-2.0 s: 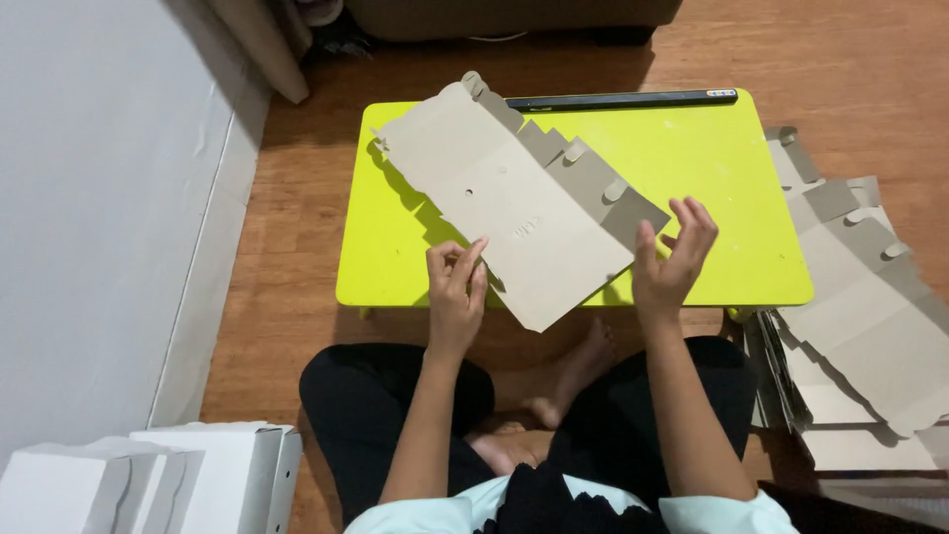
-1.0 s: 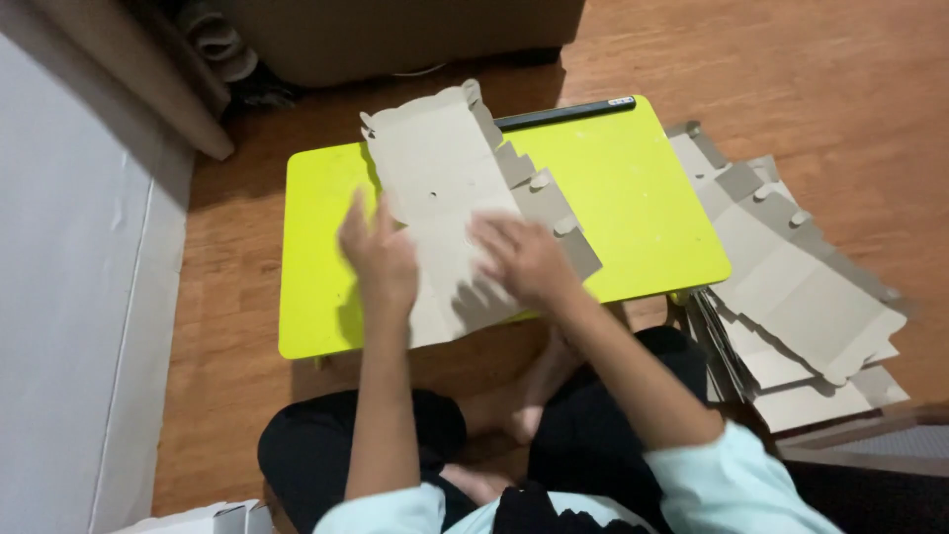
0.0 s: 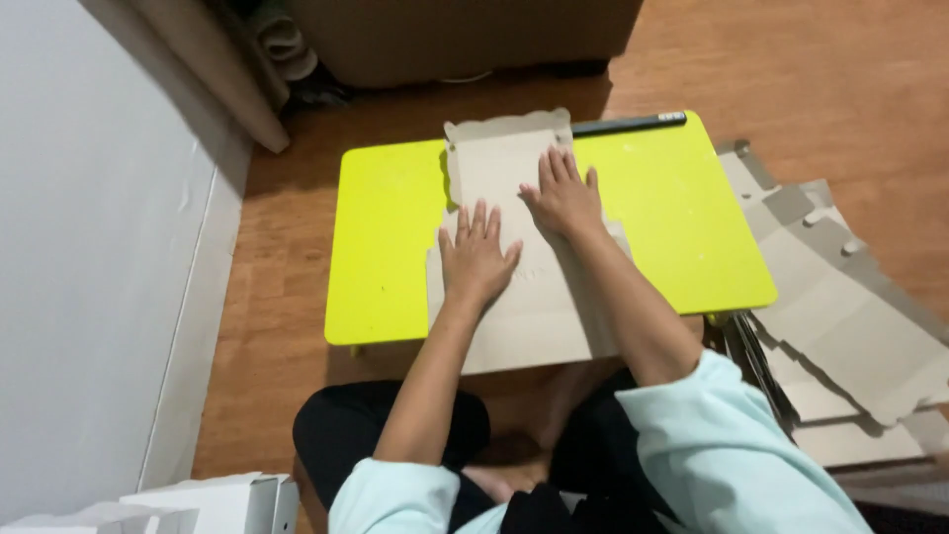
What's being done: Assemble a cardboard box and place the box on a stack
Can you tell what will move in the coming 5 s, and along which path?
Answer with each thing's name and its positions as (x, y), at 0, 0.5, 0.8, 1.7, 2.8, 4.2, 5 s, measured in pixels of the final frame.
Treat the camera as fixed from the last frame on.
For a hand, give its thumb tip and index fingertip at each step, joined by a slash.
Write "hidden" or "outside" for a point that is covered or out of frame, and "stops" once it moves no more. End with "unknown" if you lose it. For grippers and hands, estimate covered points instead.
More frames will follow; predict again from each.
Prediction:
die-cut cardboard box blank: (519, 237) (523, 257) (524, 259) (524, 263) (525, 259) (538, 228) (535, 211)
left hand: (522, 245)/(498, 212) (502, 187)/(476, 164) (473, 176)/(443, 154) (448, 190)/(453, 176) (453, 189)/(458, 180) (499, 248)/(471, 211) (488, 318)/(476, 298)
right hand: (521, 184)/(542, 158) (531, 174)/(554, 153) (529, 170)/(556, 146) (529, 174)/(558, 149) (545, 162)/(562, 147) (628, 248)/(649, 210) (636, 280)/(647, 275)

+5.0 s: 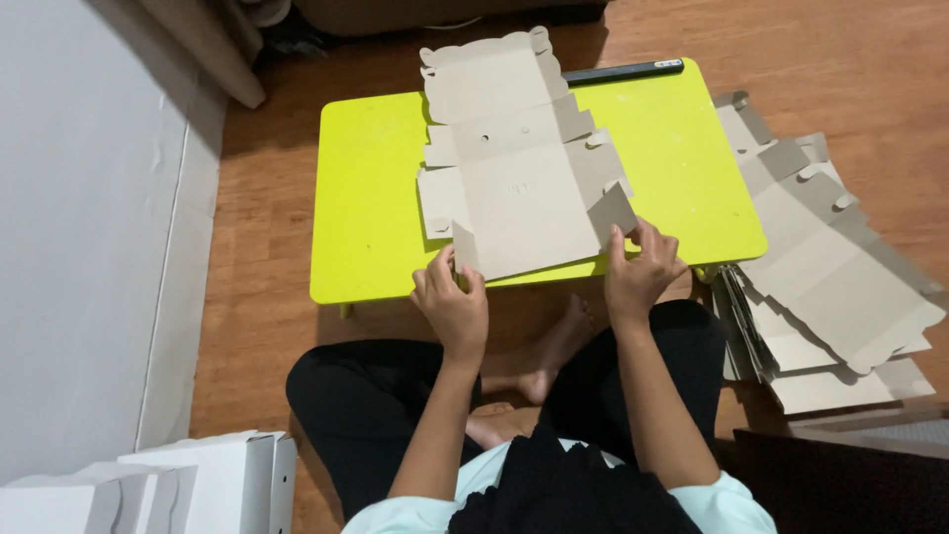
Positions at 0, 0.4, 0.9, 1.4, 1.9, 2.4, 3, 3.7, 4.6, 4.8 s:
die-cut cardboard box blank: (513, 156) (502, 158) (501, 155) (499, 152) (496, 152) (493, 150) (492, 148) (494, 140) (507, 148) (508, 151)
left hand: (466, 270)/(452, 249) (473, 221)/(475, 221) (463, 197)/(460, 211) (447, 170)/(435, 158) (585, 204)/(567, 203) (573, 200)/(566, 206) (574, 196)/(566, 213) (548, 184)/(549, 205) (565, 210)/(560, 208) (579, 222)/(572, 219)
right hand: (617, 229)/(629, 223) (581, 203)/(589, 214) (570, 177)/(582, 191) (568, 180)/(574, 192) (563, 181)/(561, 197) (615, 187)/(614, 200) (581, 185)/(575, 191) (586, 180)/(583, 163) (575, 206)/(583, 189) (589, 204)/(598, 184)

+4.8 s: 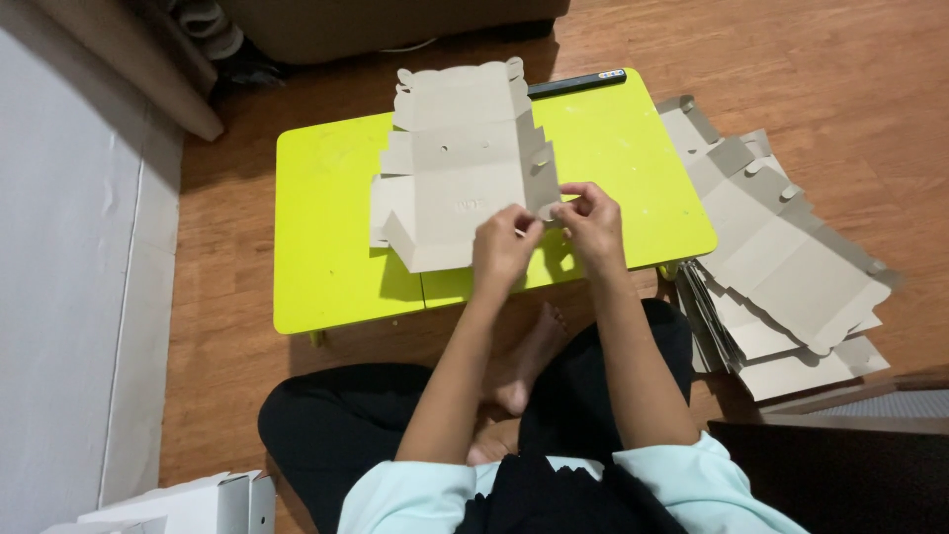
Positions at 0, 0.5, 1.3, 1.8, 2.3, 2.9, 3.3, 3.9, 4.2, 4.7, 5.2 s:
die-cut cardboard box blank: (469, 163) (468, 163) (465, 234) (461, 224) (458, 218) (491, 178) (477, 159) (480, 153) (473, 152) (477, 153) (485, 156)
left hand: (542, 227)/(536, 225) (395, 298)/(413, 246) (386, 336)/(355, 307) (320, 224)/(321, 186) (411, 257)/(432, 220) (445, 295)/(429, 260) (431, 282)/(437, 276) (441, 254)/(441, 247) (437, 243)/(434, 237) (417, 250)/(414, 213) (460, 228)/(465, 216)
right hand: (550, 209)/(558, 190) (579, 252)/(542, 241) (432, 404)/(424, 368) (629, 225)/(620, 206) (590, 279)/(579, 264) (552, 290)/(545, 293) (541, 254)/(535, 252) (543, 245)/(542, 240) (555, 229)/(557, 213) (459, 255)/(461, 256) (476, 274)/(476, 272)

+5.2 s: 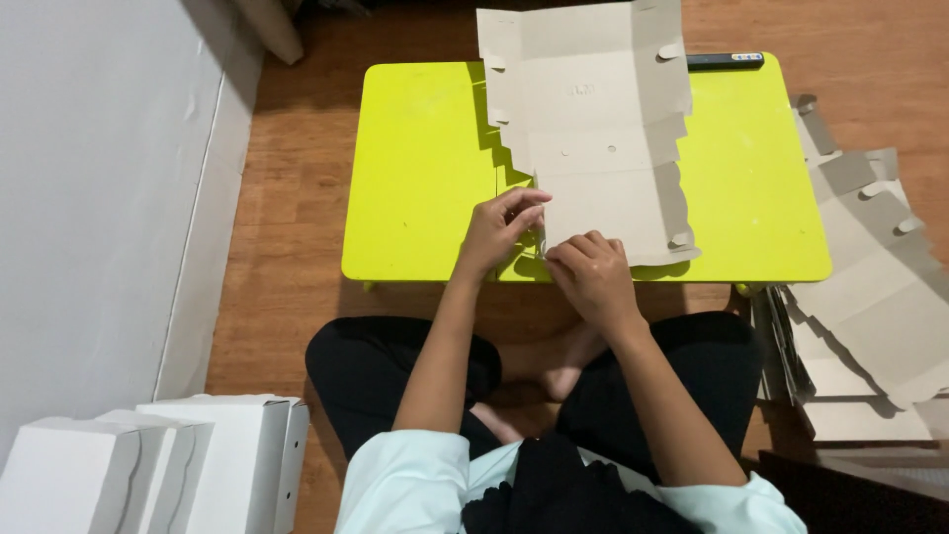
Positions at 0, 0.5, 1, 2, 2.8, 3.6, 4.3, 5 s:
left hand: (543, 210)/(550, 197) (536, 232)/(555, 225) (545, 232)/(548, 230) (545, 245)/(534, 211) (555, 242)/(544, 209) (554, 241)/(537, 208) stops
right hand: (548, 261)/(549, 260) (544, 264)/(551, 257) (561, 268)/(561, 277) (558, 238)/(552, 229) stops

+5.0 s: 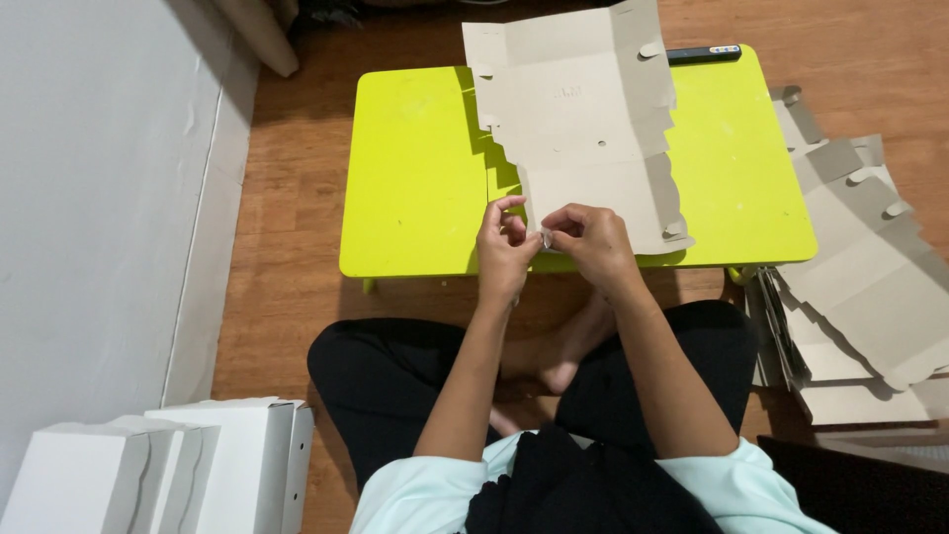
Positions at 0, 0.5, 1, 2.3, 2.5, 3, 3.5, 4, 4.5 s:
left hand: (542, 241)/(525, 201) (543, 245)/(527, 203) (540, 249)/(534, 210) (541, 247)/(541, 227) (546, 256)/(544, 233) (547, 259)/(550, 228) (550, 255)/(549, 227) (544, 249)/(535, 211) (532, 235)/(532, 207)
right hand: (548, 240)/(542, 224) (544, 241)/(537, 226) (546, 246)/(538, 237) (551, 251)/(534, 235) (551, 251)/(538, 233) (552, 252)/(540, 226) (558, 250)/(549, 223) (559, 248)/(552, 227) (558, 258)/(542, 237)

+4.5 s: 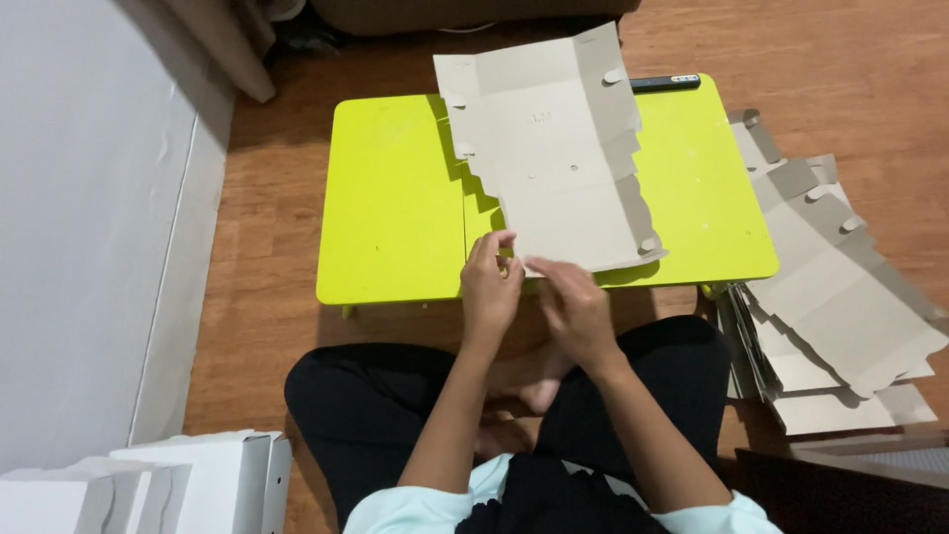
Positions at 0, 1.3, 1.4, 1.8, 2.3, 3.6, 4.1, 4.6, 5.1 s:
die-cut cardboard box blank: (549, 154) (548, 144) (553, 142) (556, 140) (560, 140) (558, 126) stops
left hand: (517, 263)/(515, 236) (621, 235)/(613, 247) (616, 236)/(615, 249) (610, 234)/(602, 248) (613, 237)/(617, 244) (608, 239)/(610, 234) (613, 239)/(613, 231) (619, 233)/(621, 221) (614, 225)/(621, 215)
right hand: (542, 285)/(526, 265) (638, 239)/(643, 214) (635, 239)/(640, 211) (632, 240)/(636, 214) (618, 242)/(632, 213) (618, 223)/(633, 208) (624, 220)/(632, 214) stops

